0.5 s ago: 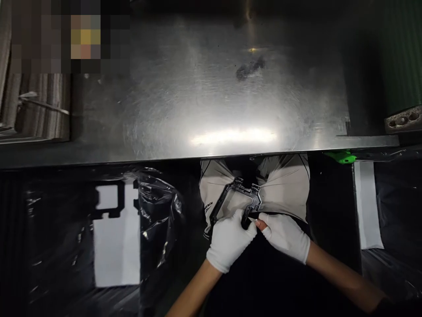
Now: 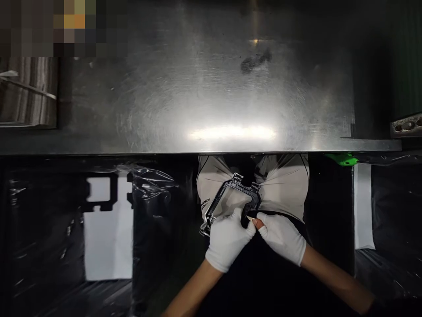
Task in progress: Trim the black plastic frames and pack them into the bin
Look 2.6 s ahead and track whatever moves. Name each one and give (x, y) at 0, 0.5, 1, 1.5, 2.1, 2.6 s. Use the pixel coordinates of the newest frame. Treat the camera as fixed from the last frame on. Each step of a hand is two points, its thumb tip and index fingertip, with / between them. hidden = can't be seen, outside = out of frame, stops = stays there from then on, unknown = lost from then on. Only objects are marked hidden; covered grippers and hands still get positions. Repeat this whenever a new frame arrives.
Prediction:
black plastic frame: (229, 205) (229, 206) (222, 209) (224, 215) (218, 213) (208, 200)
slim metal utility knife: (254, 219) (255, 218) (264, 198) (246, 211) (266, 192) (263, 186)
left hand: (248, 218)/(239, 216) (251, 216)/(240, 222) (210, 200)/(218, 229) (218, 212)/(225, 239) (203, 207)/(205, 237) (230, 226)/(225, 213)

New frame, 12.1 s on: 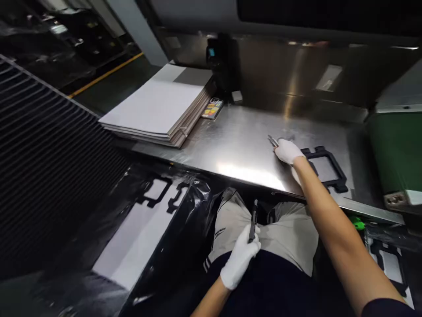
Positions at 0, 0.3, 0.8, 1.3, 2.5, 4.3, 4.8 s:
black plastic frame: (254, 222) (251, 220) (265, 221) (263, 219) (241, 217) (246, 221) (244, 222)
slim metal utility knife: (274, 143) (265, 238) (266, 246) (265, 241) (265, 236) (280, 238) (268, 236)
left hand: (258, 246)/(259, 234) (253, 247)/(254, 237) (264, 243)/(264, 240) (264, 241)/(263, 240) (257, 234)/(252, 234) (266, 239)/(257, 229) (259, 236)/(255, 231)
right hand: (275, 149)/(276, 149) (263, 235)/(261, 241) (265, 237)/(267, 251) (265, 235)/(268, 250) (264, 229)/(267, 238) (267, 228)/(274, 238) (261, 232)/(262, 237)

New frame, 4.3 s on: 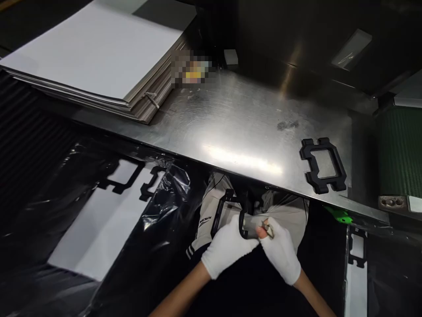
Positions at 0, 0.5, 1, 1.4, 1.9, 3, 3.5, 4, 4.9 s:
black plastic frame: (234, 216) (232, 215) (231, 214) (228, 212) (250, 165) (238, 211) (219, 212) (224, 218) (234, 231)
slim metal utility knife: (268, 229) (256, 226) (254, 224) (281, 227) (291, 166) (280, 155) stops
small white sponge block: (231, 57) (231, 57) (231, 57) (231, 57) (231, 57) (231, 57) (231, 57) (227, 101) (252, 207)
left hand: (256, 236)/(246, 224) (248, 231)/(243, 224) unknown
right hand: (258, 226)/(264, 235) (251, 228)/(251, 232) (252, 226)/(254, 231) (276, 226)/(272, 225) (288, 175)/(286, 158) (231, 134)/(230, 127) (224, 79)/(230, 61) (230, 106)/(229, 99) (246, 222)/(242, 205)

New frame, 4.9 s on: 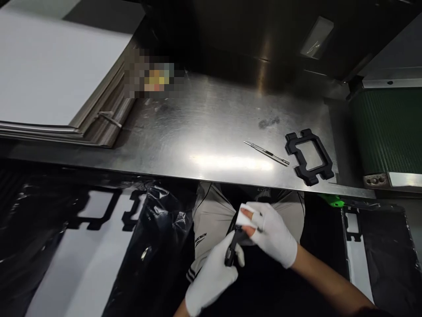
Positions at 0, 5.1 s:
black plastic frame: (233, 243) (102, 297)
slim metal utility knife: (267, 153) (279, 146)
small white sponge block: (247, 217) (152, 101)
right hand: (243, 232)/(237, 216) (280, 159)/(278, 159)

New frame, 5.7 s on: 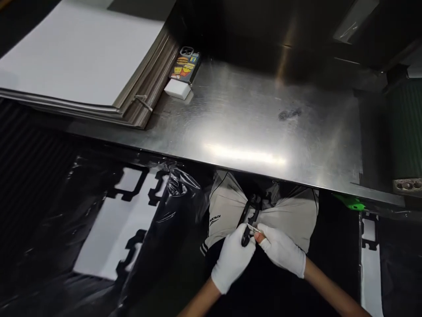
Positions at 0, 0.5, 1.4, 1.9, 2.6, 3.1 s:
black plastic frame: (251, 218) (248, 221) (241, 224) (241, 225) (244, 219) (240, 224)
slim metal utility knife: (256, 231) (254, 236) (266, 242) (262, 245) (279, 226) (268, 235)
left hand: (251, 237)/(252, 237) (250, 240)/(245, 248) (257, 245)/(248, 241) (255, 244)/(247, 243) (254, 238)/(248, 241) (245, 256)/(246, 242)
right hand: (254, 233)/(260, 242) (251, 234)/(257, 246) (271, 245)/(275, 258) (261, 243)/(265, 256) (271, 232)/(272, 239) (263, 237)/(252, 227)

